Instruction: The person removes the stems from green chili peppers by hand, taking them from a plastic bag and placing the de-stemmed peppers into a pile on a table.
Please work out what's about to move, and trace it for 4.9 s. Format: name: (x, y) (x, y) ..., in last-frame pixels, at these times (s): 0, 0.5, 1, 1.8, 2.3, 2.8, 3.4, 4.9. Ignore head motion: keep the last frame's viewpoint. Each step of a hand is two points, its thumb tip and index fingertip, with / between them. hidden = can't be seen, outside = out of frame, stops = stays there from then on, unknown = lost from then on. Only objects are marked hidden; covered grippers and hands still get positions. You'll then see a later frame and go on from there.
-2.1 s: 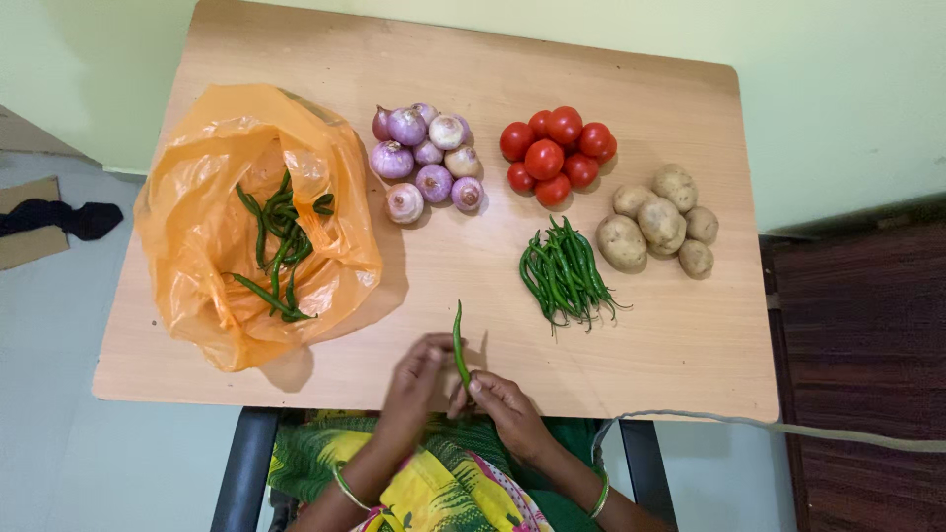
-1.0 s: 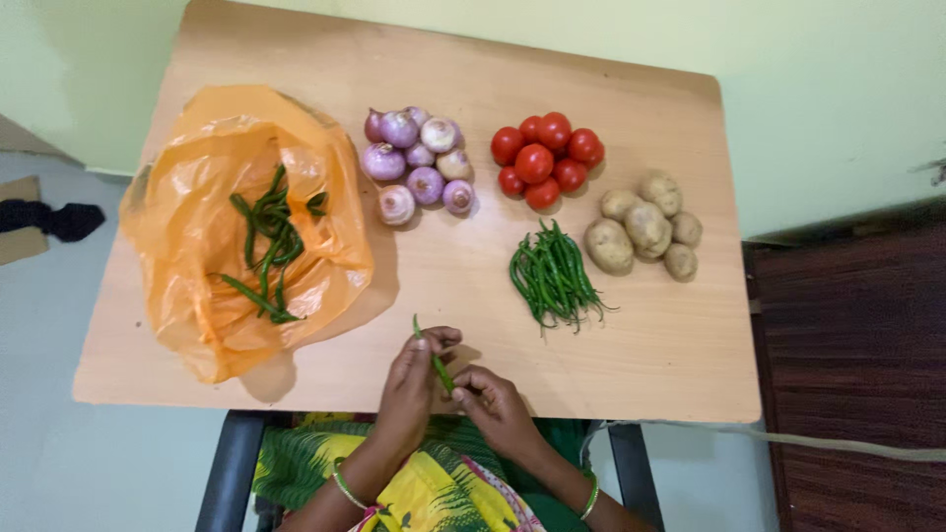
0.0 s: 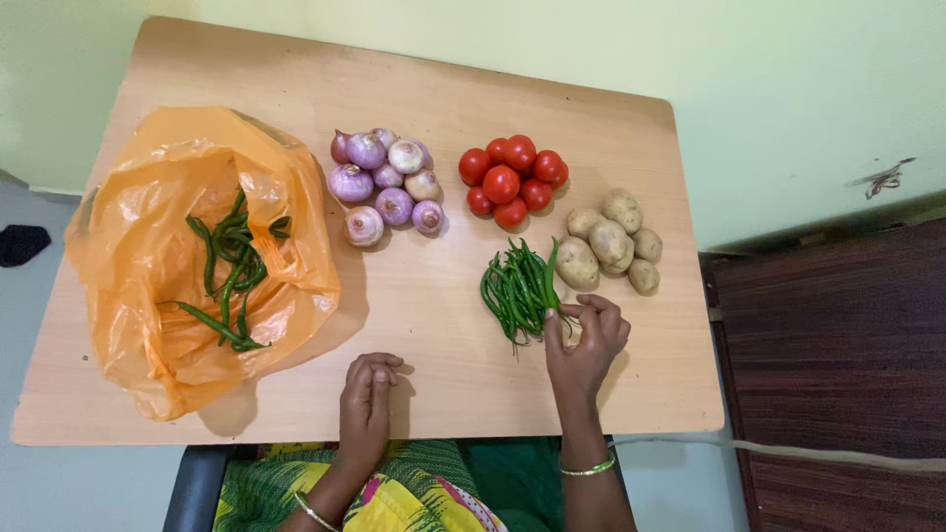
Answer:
long green chili pepper with a hooked tip: (211, 322) (211, 322) (211, 322) (211, 322) (211, 322) (214, 319) (239, 314) (428, 379)
left hand: (382, 369)/(390, 384) (382, 368)/(391, 380) (385, 370)/(391, 385) (385, 364)/(396, 371) (364, 361)/(360, 354) (231, 331)/(235, 309) (238, 323)/(234, 305) (370, 362)/(377, 358)
right hand: (550, 315)/(559, 310) (541, 309)/(551, 306) (537, 309)/(548, 308) (516, 314)/(533, 308) (411, 406)/(413, 390) (417, 403)/(414, 388) (416, 402)/(413, 387) (445, 405)/(432, 405)

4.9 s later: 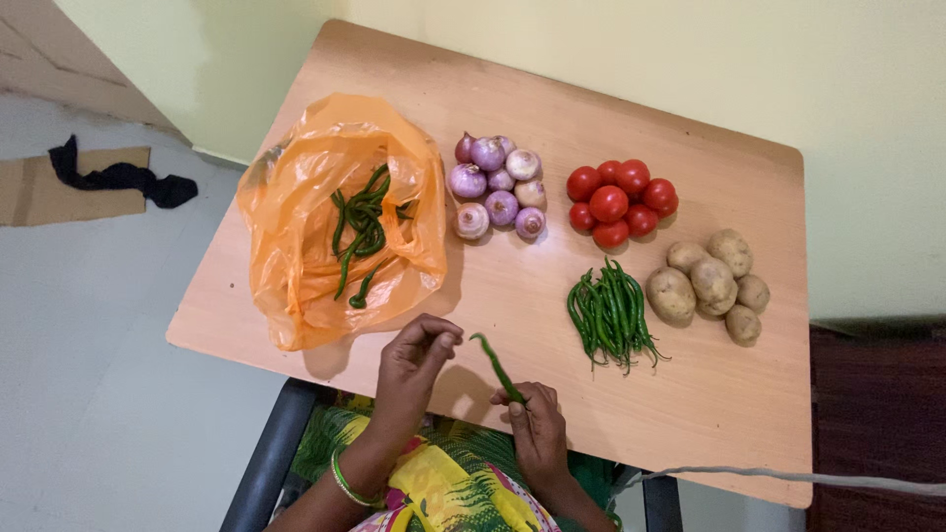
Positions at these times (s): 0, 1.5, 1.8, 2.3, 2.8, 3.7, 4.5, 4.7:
long green chili pepper with a hooked tip: (500, 371) (482, 385) (482, 390) (501, 365) (490, 363) (475, 386) (507, 367) (494, 367)
left hand: (455, 339)/(461, 337) (469, 344)/(484, 363) (425, 317)/(442, 336) (509, 393)/(531, 391) (497, 380)/(515, 385) (438, 321)/(458, 341) (506, 395)/(526, 396) (500, 388)/(516, 395)
right hand: (511, 399)/(498, 397) (497, 418)/(485, 441) (497, 424)/(488, 448) (514, 405)/(492, 386) (508, 402)/(490, 415) (504, 418)/(494, 447) (507, 419)/(502, 385) (508, 414)/(493, 401)

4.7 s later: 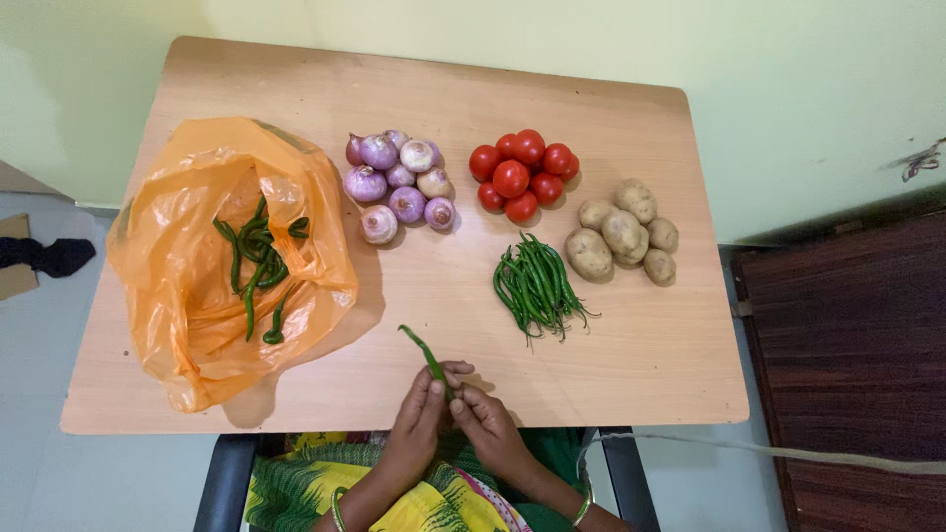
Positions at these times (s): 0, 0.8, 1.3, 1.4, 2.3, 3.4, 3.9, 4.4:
long green chili pepper with a hooked tip: (432, 362) (418, 386) (419, 363) (419, 363) (424, 369) (533, 282) stops
left hand: (439, 381)/(458, 384) (332, 342)/(356, 352) (439, 381)/(454, 382) (439, 383)/(452, 385) (336, 339)/(357, 349) (397, 365)/(408, 364) (400, 365)/(410, 364) (406, 365)/(412, 364)
right hand: (456, 403)/(441, 394) (439, 420)/(434, 443) (444, 401)/(435, 381) (444, 405)/(436, 380) (458, 394)/(456, 396) (543, 316)/(554, 318) (537, 319)/(553, 322) (535, 322)/(550, 319)

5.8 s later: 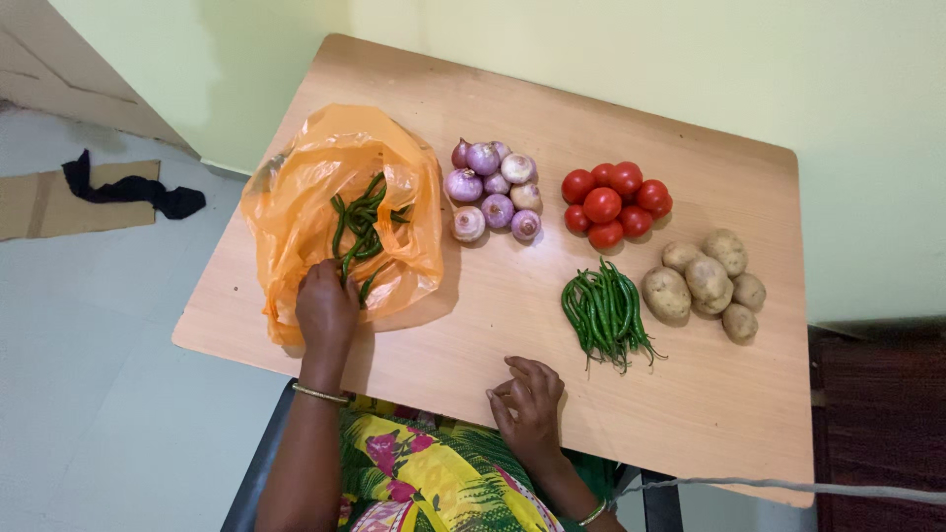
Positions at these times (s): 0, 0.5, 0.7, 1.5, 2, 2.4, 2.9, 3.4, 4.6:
slender green chili pepper: (346, 266) (383, 272) (460, 318) (516, 365) (510, 355) (492, 356) (486, 370) (516, 365) (489, 394)
left hand: (352, 278)/(336, 264) (377, 288)/(370, 288) (442, 331)/(435, 326) (483, 370)/(480, 362) (491, 375)/(503, 349) (505, 378)/(526, 377) (476, 345)/(494, 370) (422, 315)/(440, 338) (483, 348)/(502, 366)
right hand: (491, 395)/(501, 394) (495, 397)/(502, 393) (502, 396)/(502, 385) (540, 380)/(547, 380) (535, 377)/(529, 380) (505, 396)/(499, 381) (503, 401)/(499, 392) (527, 402)/(520, 397) (504, 417)/(491, 434)

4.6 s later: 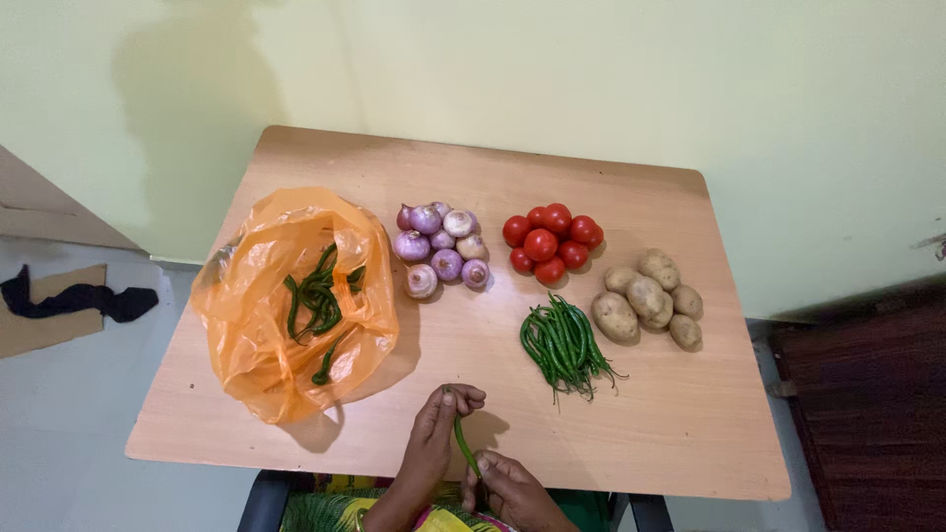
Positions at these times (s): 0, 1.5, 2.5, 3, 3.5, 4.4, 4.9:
slender green chili pepper: (461, 437) (469, 431) (465, 423) (475, 425) (482, 412) (463, 409) (467, 393)
left hand: (449, 392)/(470, 406) (417, 375)/(435, 389) (456, 411)/(477, 423) (383, 373)/(400, 391) (483, 428)/(507, 425) (404, 357)/(422, 371) (482, 414)/(503, 414)
right hand: (482, 458)/(472, 478) (491, 444)/(483, 473) (482, 454)/(474, 462) (491, 454)/(484, 461) (490, 437)/(470, 440) (482, 440)/(472, 467) (493, 433)/(479, 417)

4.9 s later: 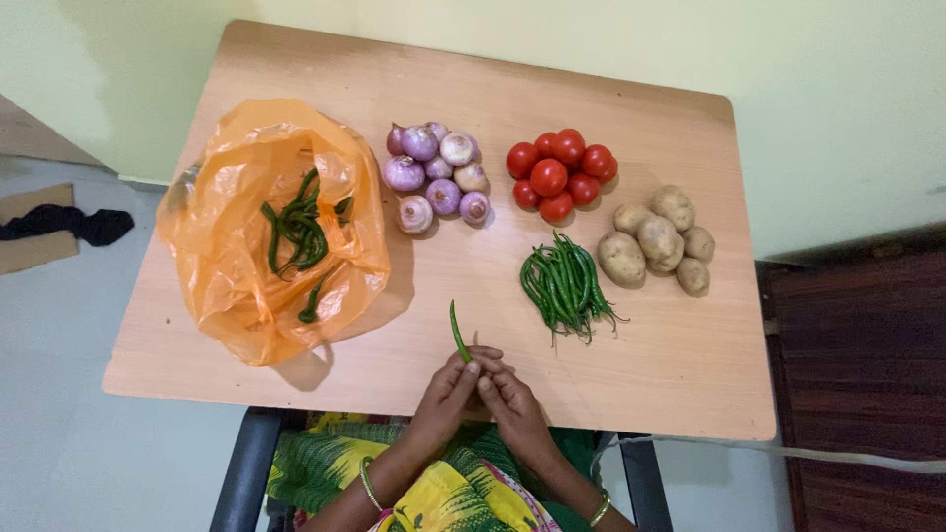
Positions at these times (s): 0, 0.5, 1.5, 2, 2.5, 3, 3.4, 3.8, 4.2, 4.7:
slender green chili pepper: (460, 340) (447, 358) (583, 265) (578, 270) (576, 269) (574, 270) hidden hidden hidden hidden
left hand: (476, 362)/(497, 362) (431, 340)/(452, 356) (425, 352)/(432, 356) (429, 353)/(435, 358) (434, 354)/(436, 359) (438, 356)/(438, 362) (439, 356)/(440, 359) (448, 358)/(442, 356) (438, 355)/(437, 349) (314, 256)/(306, 242)
right hand: (486, 380)/(471, 363) (473, 387)/(465, 395) (592, 300)/(599, 289) (585, 303)/(594, 296) (581, 302)/(589, 296) (579, 300)/(589, 295) (517, 363)/(539, 364) (448, 402)/(466, 396) (456, 392)/(469, 386) (454, 388)/(466, 384)

